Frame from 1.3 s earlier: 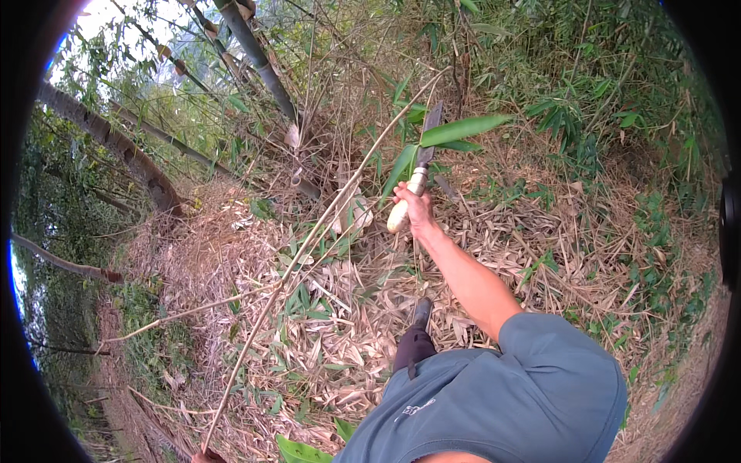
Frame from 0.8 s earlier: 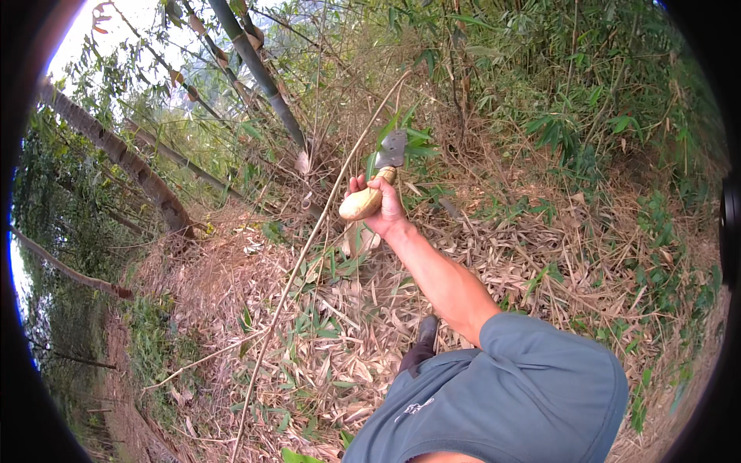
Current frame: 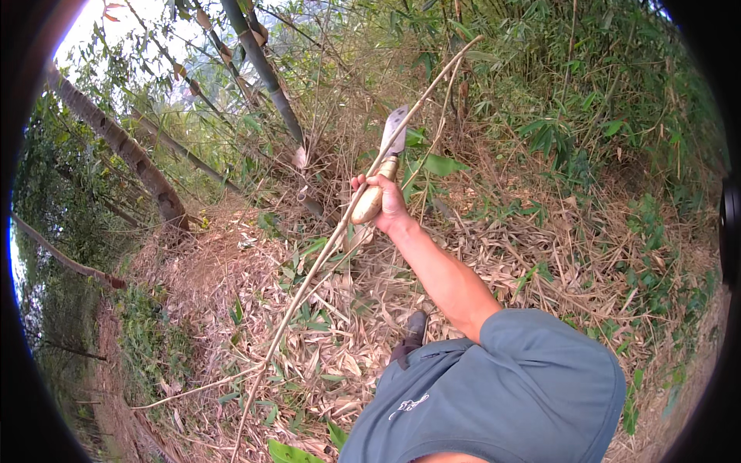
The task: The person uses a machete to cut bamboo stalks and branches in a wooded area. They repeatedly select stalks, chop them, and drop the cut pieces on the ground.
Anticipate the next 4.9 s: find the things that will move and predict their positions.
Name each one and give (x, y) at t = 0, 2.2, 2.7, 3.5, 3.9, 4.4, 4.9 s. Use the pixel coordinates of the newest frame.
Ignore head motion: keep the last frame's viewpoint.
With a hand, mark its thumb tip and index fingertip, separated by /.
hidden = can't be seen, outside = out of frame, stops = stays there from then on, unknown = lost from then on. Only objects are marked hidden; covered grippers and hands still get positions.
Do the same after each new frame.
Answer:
machete with wooden handle: (389, 162) (657, 265) (660, 323) hidden (710, 207) (703, 204) (651, 345)
long thin bamboo branch: (324, 255) hidden (650, 69) (639, 170) (658, 148) (668, 230) (583, 328)
right hand: (368, 183)/(365, 178) (605, 297)/(628, 281) (604, 333)/(621, 329) (695, 208)/(702, 209) (685, 204)/(687, 208) (673, 232)/(687, 219) (614, 372)/(625, 363)

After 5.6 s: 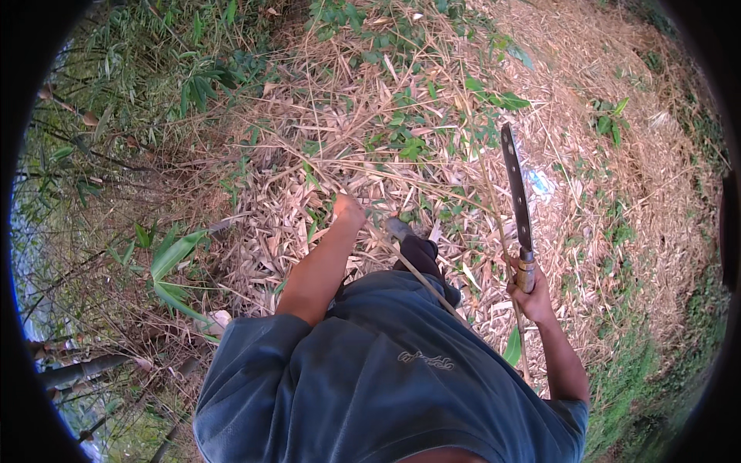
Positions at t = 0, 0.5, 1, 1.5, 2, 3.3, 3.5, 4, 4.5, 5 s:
machete with wooden handle: (522, 222) (491, 171) (480, 165) (442, 181) (634, 163) (511, 182) (522, 146) (458, 102) (538, 154) (495, 139)
long thin bamboo branch: (394, 252) (397, 123) (379, 41) (386, 34) (458, 33) (337, 28) (283, 55) (239, 139) (139, 283) (139, 236)
left hand: (340, 189)/(350, 191) (335, 43)/(351, 54) outside unknown
right hand: (511, 284)/(514, 256) (505, 219)/(511, 201) (473, 230)/(476, 220) (439, 233)/(443, 232) (553, 190)/(560, 186) (473, 224)/(477, 225) (473, 177)/(492, 186) (444, 145)/(464, 144) (519, 165)/(523, 172) (504, 128)/(495, 150)

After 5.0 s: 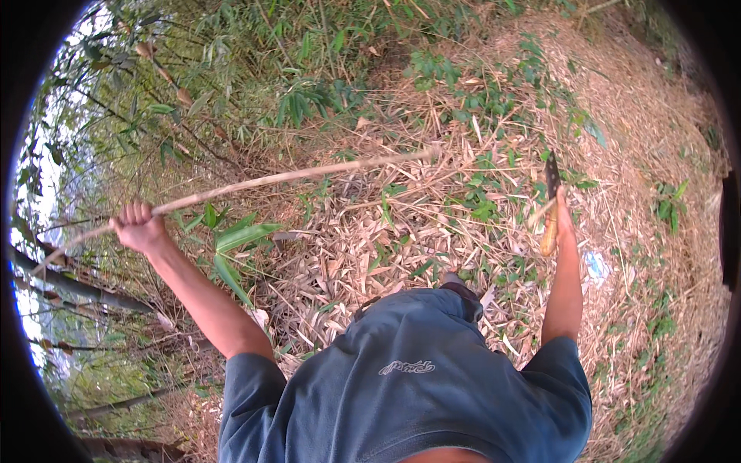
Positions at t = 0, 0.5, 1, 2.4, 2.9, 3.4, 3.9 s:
machete with wooden handle: (552, 199) (502, 153) (525, 149) (586, 251) (562, 168) (436, 166) (343, 218)
long thin bamboo branch: (237, 188) (273, 195) (264, 240) (385, 113) (455, 168) (191, 169) (173, 260)
left hand: (111, 224)/(125, 227) (142, 262)/(158, 265) (203, 271)/(208, 271) (393, 107)/(385, 105) (481, 186)/(486, 170) (128, 154)/(150, 175) (116, 265)/(136, 276)
right hand: (560, 189)/(551, 210) (544, 163)/(505, 171) (559, 176)/(517, 154) (611, 261)/(609, 253) (516, 183)/(529, 171) (438, 229)/(434, 208) (366, 268)/(368, 266)

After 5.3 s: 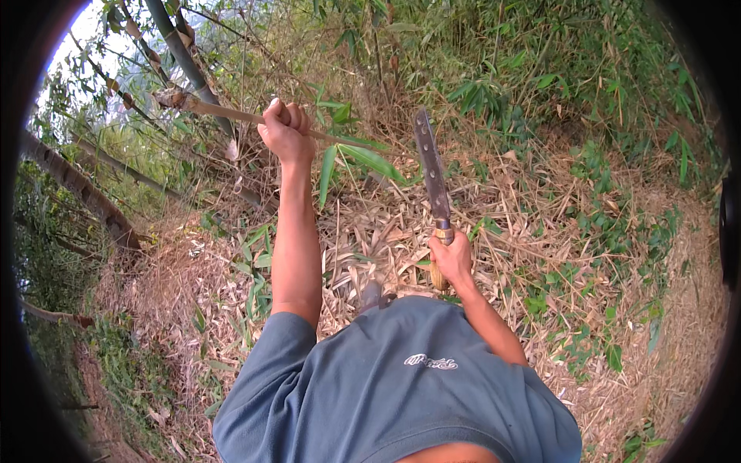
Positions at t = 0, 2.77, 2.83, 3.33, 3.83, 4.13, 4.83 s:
machete with wooden handle: (438, 197) (468, 153) (470, 148) (438, 194) (673, 46) (399, 243) (383, 196)
long thin bamboo branch: (307, 132) (308, 147) (306, 148) (300, 158) (286, 150) (300, 192) (246, 202)
left hand: (274, 101)/(280, 127) (232, 147)/(255, 149) (234, 152)/(262, 151) (251, 130)/(266, 148) (240, 119)/(258, 143) (254, 129)/(269, 156) (196, 183)/(216, 207)
right hand: (433, 238)/(437, 240) (453, 183)/(455, 186) (448, 184)/(449, 185) (428, 231)/(430, 232) (657, 54)/(654, 50) (397, 225)/(397, 224) (388, 231)/(390, 230)

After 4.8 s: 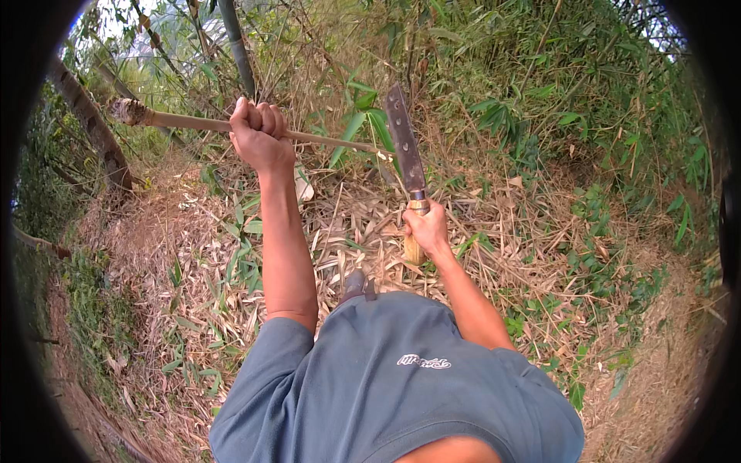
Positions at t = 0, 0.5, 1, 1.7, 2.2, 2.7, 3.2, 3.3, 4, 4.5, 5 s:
machete with wooden handle: (411, 171) (369, 198) (500, 280) (474, 376) (470, 370) (443, 326) (435, 340) (434, 340) (440, 338) (492, 351) (473, 391)
long thin bamboo branch: (284, 134) (295, 165) (369, 376) (386, 419) (383, 350) (383, 307) (381, 320) (380, 324) (382, 332) (425, 367) (412, 410)
machete sheath with blue cord: hidden hidden (386, 421) (386, 421) (386, 421) (386, 421) (391, 418) (405, 424) (400, 408) outside outside
left hand: (237, 101)/(249, 131) (241, 127)/(257, 156) (334, 401)/(354, 410) (360, 444)/(369, 441) (407, 435)/(410, 433) (386, 411)/(378, 414) (404, 416)/(397, 419) (414, 425)/(409, 428) (390, 407)/(394, 405) outside outside
right hand: (408, 207)/(411, 206) (387, 227)/(392, 225) (482, 304)/(481, 295) (491, 392)/(493, 384) (475, 380)/(478, 375) (452, 336)/(456, 334) (445, 353)/(449, 349) (446, 354)/(451, 352) (456, 350)/(461, 349) (502, 359)/(505, 357) (484, 397)/(494, 394)

